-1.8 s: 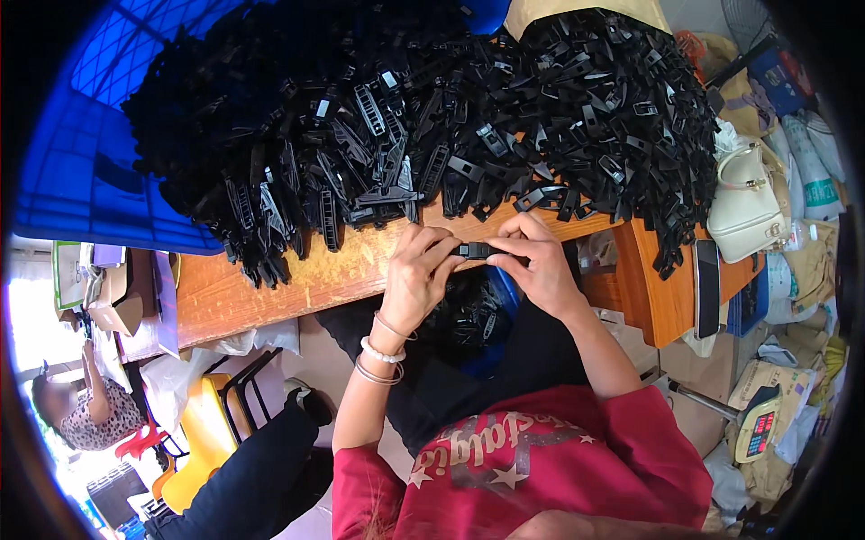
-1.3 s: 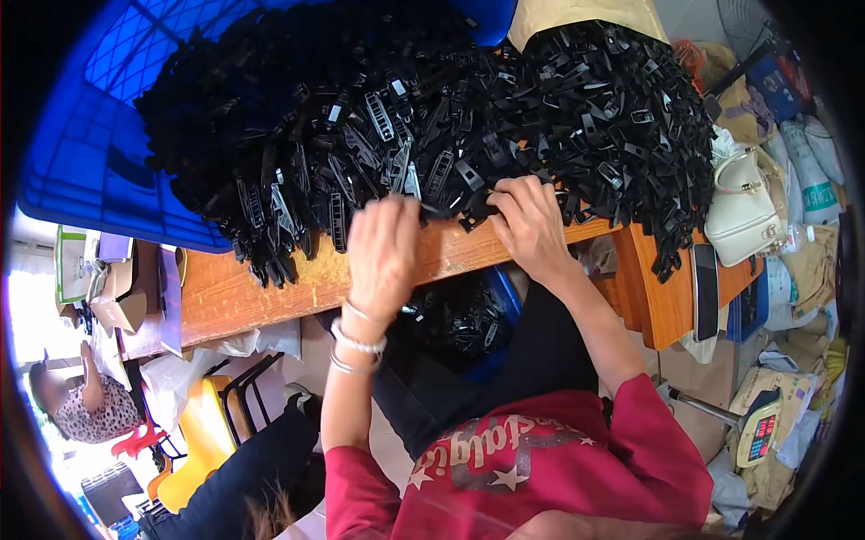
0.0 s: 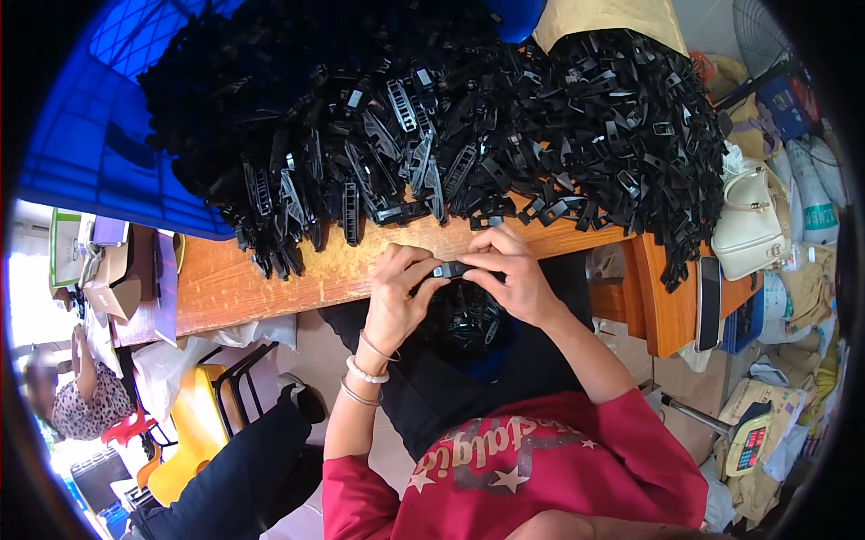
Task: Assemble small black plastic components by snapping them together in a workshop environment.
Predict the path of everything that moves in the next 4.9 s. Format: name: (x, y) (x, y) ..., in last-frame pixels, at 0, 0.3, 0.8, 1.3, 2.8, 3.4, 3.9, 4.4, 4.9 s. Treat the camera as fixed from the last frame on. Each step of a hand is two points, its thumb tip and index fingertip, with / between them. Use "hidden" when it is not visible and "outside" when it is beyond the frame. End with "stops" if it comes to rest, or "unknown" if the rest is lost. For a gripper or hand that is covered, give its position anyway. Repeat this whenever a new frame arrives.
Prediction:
long black clip body: (400, 213) (406, 213) (444, 257) (477, 249) hidden hidden hidden hidden hidden
small black clip lever: (485, 221) (482, 222) (521, 231) (502, 253) hidden hidden hidden hidden hidden
long black clip body: hidden hidden (459, 222) (459, 222) (467, 252) hidden hidden hidden hidden
long black clip body: hidden hidden hidden hidden hidden hidden (460, 227) (455, 257) hidden
small black clip lever: hidden hidden hidden hidden hidden (496, 209) (493, 242) (483, 252) hidden
left hand: (448, 287)/(441, 265) (406, 233)/(401, 203) (438, 267)/(450, 241) (459, 255)/(463, 234) (452, 264)/(453, 246) (472, 221)/(477, 198) (449, 246)/(441, 233) (438, 267)/(441, 251) (452, 225)/(447, 209)
right hand: (467, 278)/(462, 262) (494, 233)/(495, 224) (522, 242)/(513, 221) (506, 268)/(507, 244) (497, 258)/(494, 236) (501, 226)/(497, 217) (499, 254)/(505, 231) (489, 263)/(485, 242) (490, 235)/(483, 225)

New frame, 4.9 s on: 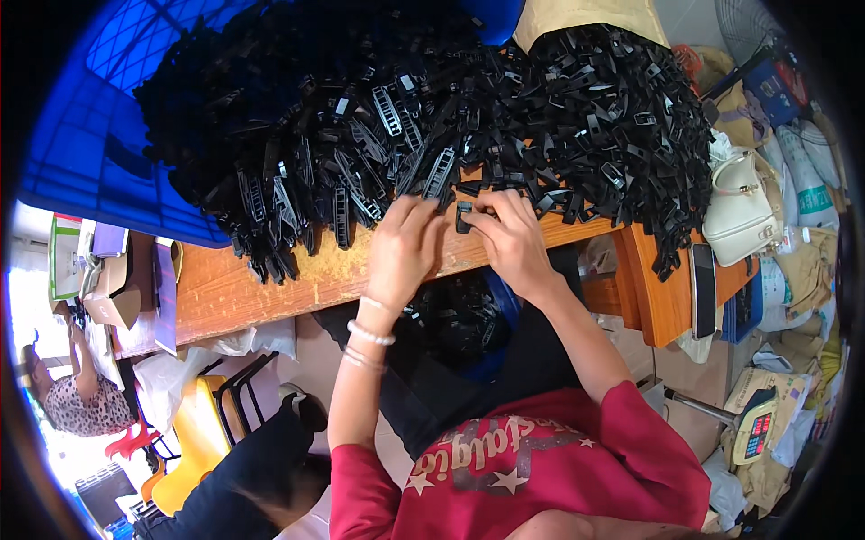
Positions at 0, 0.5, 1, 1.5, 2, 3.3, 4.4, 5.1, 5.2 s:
long black clip body: (443, 200) (441, 223) (468, 247) (460, 246) hidden hidden hidden hidden hidden
small black clip lever: (464, 217) (481, 239) (486, 253) (472, 248) hidden hidden hidden hidden hidden
long black clip body: hidden hidden (446, 190) (446, 190) (447, 209) (459, 249) hidden hidden hidden
small black clip lever: hidden hidden (493, 208) (493, 208) (480, 209) (475, 255) hidden hidden hidden
long black clip body: hidden hidden hidden hidden hidden hidden (415, 241) (435, 263) (435, 263)
small black clip lever: hidden hidden hidden hidden hidden hidden hidden (451, 205) (465, 220)
left hand: (441, 224)/(435, 209) (426, 242)/(430, 217) (458, 255)/(459, 236) (448, 257)/(456, 239) (436, 228)/(430, 217) (452, 258)/(448, 242) (410, 277)/(416, 255) (417, 265)/(418, 245) (418, 262)/(418, 244)
right hand: (478, 232)/(471, 223) (479, 248)/(479, 223) (496, 266)/(499, 245) (475, 259)/(477, 240) (487, 217)/(490, 206) (486, 267)/(486, 250) (456, 198)/(465, 190) (443, 225)/(448, 205) (458, 233)/(462, 209)

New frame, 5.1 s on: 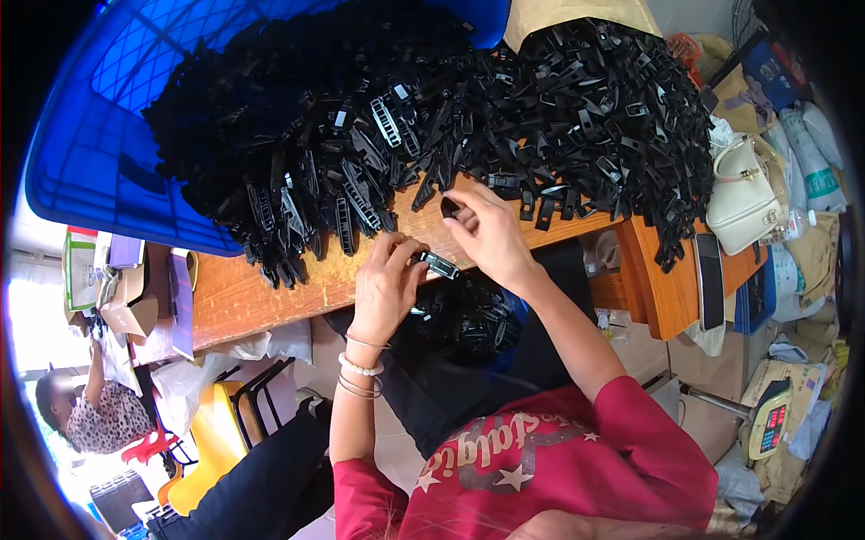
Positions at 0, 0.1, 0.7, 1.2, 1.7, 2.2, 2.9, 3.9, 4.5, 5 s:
small black clip lever: (450, 208) (464, 221) (458, 247) hidden hidden hidden hidden hidden hidden hidden
long black clip body: (426, 189) (426, 189) (426, 189) (417, 181) (433, 245) (439, 255) hidden hidden hidden hidden
small black clip lever: hidden hidden (471, 202) (465, 206) (483, 231) (456, 250) hidden hidden hidden hidden
long black clip body: hidden hidden hidden hidden (450, 183) (450, 183) (435, 204) (437, 259) hidden hidden
small black clip lever: hidden hidden hidden hidden hidden hidden (470, 203) (463, 250) hidden hidden
long black clip body: (345, 225) (345, 225) (345, 225) (345, 225) (345, 225) (345, 225) (345, 225) (345, 225) (345, 225) (361, 253)
small black clip lever: hidden hidden hidden hidden hidden hidden hidden (501, 200) (501, 200) (481, 207)
left hand: (419, 267)/(419, 248) (420, 264)/(420, 247) (420, 263)/(418, 248) (425, 215)/(420, 188) (413, 266)/(411, 253) (426, 271)/(429, 254) (449, 235)/(432, 235) (421, 270)/(419, 256) (402, 261)/(387, 244) (379, 260)/(349, 239)
right hand: (444, 227)/(447, 208) (458, 234)/(461, 211) (466, 258)/(462, 238) (480, 213)/(479, 206) (487, 235)/(486, 216) (461, 259)/(454, 245) (487, 212)/(481, 204) (464, 256)/(457, 239) (479, 248)/(470, 239) (494, 215)/(485, 209)

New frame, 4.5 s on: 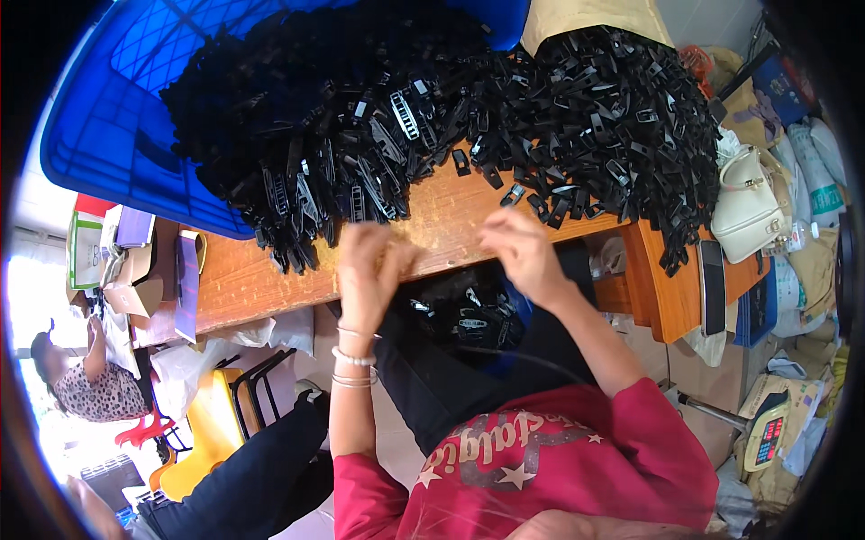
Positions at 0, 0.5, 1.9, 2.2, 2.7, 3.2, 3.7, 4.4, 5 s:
long black clip body: (357, 205) (372, 240) (436, 243) (441, 244) hidden hidden hidden hidden hidden
small black clip lever: (512, 196) (491, 203) (456, 241) (470, 241) hidden hidden hidden hidden hidden
small black clip lever: hidden hidden hidden hidden hidden (472, 196) (462, 234) (454, 233) (438, 238)
left hand: (411, 252)/(398, 235) (389, 250)/(360, 228) (434, 260)/(431, 244) (432, 261)/(430, 245) (441, 269)/(431, 250) (423, 258)/(425, 231) (419, 255)/(413, 240) stops
right hand: (488, 243)/(479, 234) (504, 211)/(496, 205) (462, 248)/(457, 230) (480, 249)/(477, 231) (476, 252)/(470, 244) (474, 201)/(477, 182) (467, 245)/(464, 227) (462, 237)/(456, 225) (448, 240)/(440, 233)

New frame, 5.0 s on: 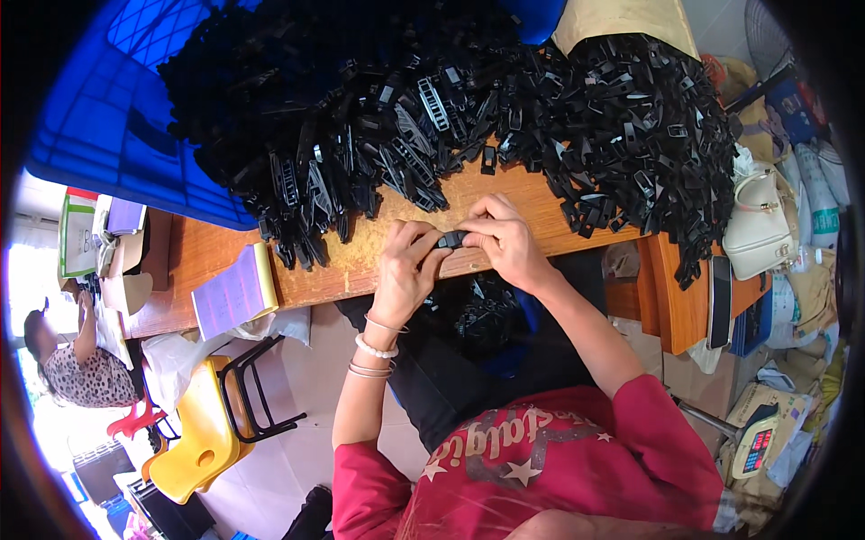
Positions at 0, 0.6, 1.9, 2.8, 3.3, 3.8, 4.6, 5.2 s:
long black clip body: hidden hidden (470, 252) (466, 262) (460, 273) hidden hidden hidden
small black clip lever: hidden hidden (520, 227) (494, 260) (478, 270) hidden hidden hidden
long black clip body: hidden hidden (422, 217) (422, 217) (422, 217) (428, 247) (444, 261) (446, 267)
small black clip lever: hidden hidden hidden hidden hidden (478, 229) (467, 260) (464, 263)
left hand: (445, 254)/(441, 238) (431, 175)/(404, 150) (454, 267)/(448, 252) (450, 272)/(448, 258) (466, 281)/(455, 254) (428, 270)/(417, 251) (433, 273)/(431, 256) (446, 278)/(441, 256)
right hand: (469, 240)/(462, 233) (562, 190)/(582, 152) (535, 253)/(537, 243) (502, 266)/(507, 244) (492, 267)/(489, 251) (485, 241)/(488, 230) (477, 270)/(476, 251) (475, 267)/(473, 251)

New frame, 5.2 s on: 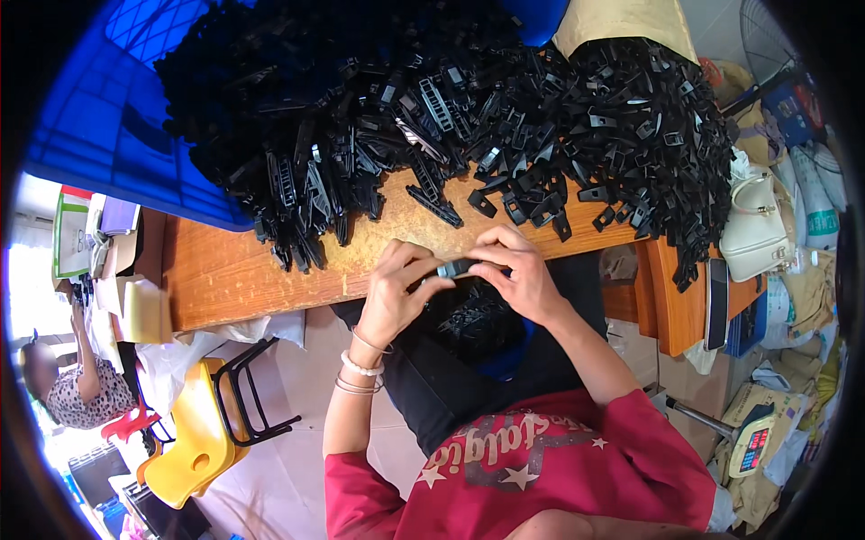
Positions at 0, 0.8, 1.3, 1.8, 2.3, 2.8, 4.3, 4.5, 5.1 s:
long black clip body: (434, 205) (434, 205) (438, 249) (446, 277) hidden hidden hidden hidden hidden
small black clip lever: (482, 204) (466, 210) (465, 246) (470, 287) hidden hidden hidden hidden hidden
long black clip body: hidden (421, 184) (421, 184) (421, 184) (437, 242) (445, 251) hidden hidden hidden
small black clip lever: hidden hidden (491, 206) (491, 206) (492, 222) (471, 243) hidden hidden hidden
left hand: (445, 281)/(440, 259) (442, 275)/(438, 256) (424, 260)/(422, 246) (434, 243)/(431, 219) (430, 260)/(422, 243) (427, 263)/(430, 248) (426, 262)/(424, 247) (425, 264)/(426, 248) (447, 215)/(448, 193)
right hand: (474, 269)/(473, 254) (475, 221)/(474, 203) (472, 258)/(469, 235) (483, 240)/(480, 229) (489, 223)/(483, 214) (478, 249)/(474, 229) (504, 250)/(511, 229) (493, 257)/(498, 235) (515, 255)/(509, 248)

